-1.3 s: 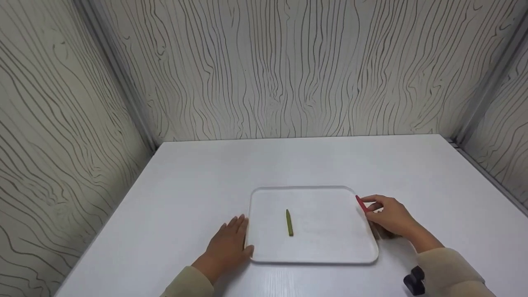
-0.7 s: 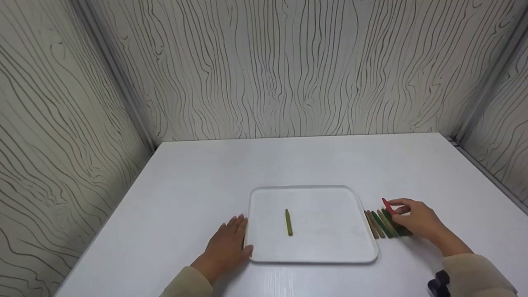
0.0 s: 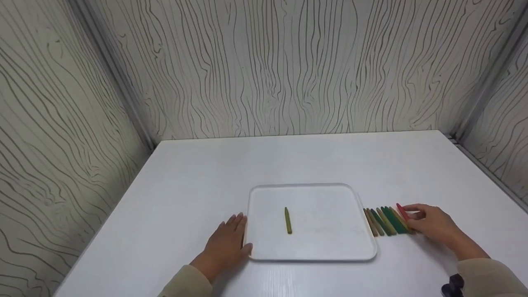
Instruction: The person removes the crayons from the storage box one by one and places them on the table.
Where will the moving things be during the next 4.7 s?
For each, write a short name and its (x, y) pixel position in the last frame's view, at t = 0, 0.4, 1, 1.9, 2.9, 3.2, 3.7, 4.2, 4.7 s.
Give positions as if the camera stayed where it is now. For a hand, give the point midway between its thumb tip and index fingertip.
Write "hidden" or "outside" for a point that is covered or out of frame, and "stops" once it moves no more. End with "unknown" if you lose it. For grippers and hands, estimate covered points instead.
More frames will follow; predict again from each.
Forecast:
right hand: (413, 222) (413, 225) (414, 215) (377, 205) (323, 209) (312, 212) (299, 218) (293, 224) (294, 227)

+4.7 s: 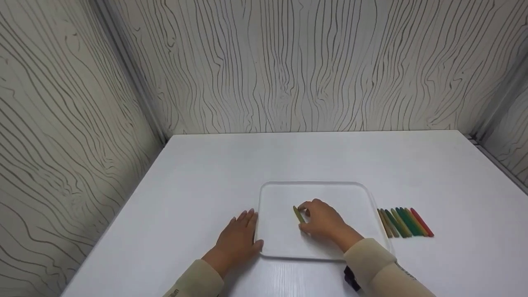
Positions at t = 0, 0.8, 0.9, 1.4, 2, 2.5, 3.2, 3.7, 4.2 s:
olive green crayon: (299, 216) (301, 213) (304, 211) (324, 204) (363, 201) (383, 202) (416, 209) (424, 216) hidden
right hand: (305, 226) (309, 222) (312, 220) (332, 213) (370, 210) (390, 210) (423, 218) (432, 223) unknown

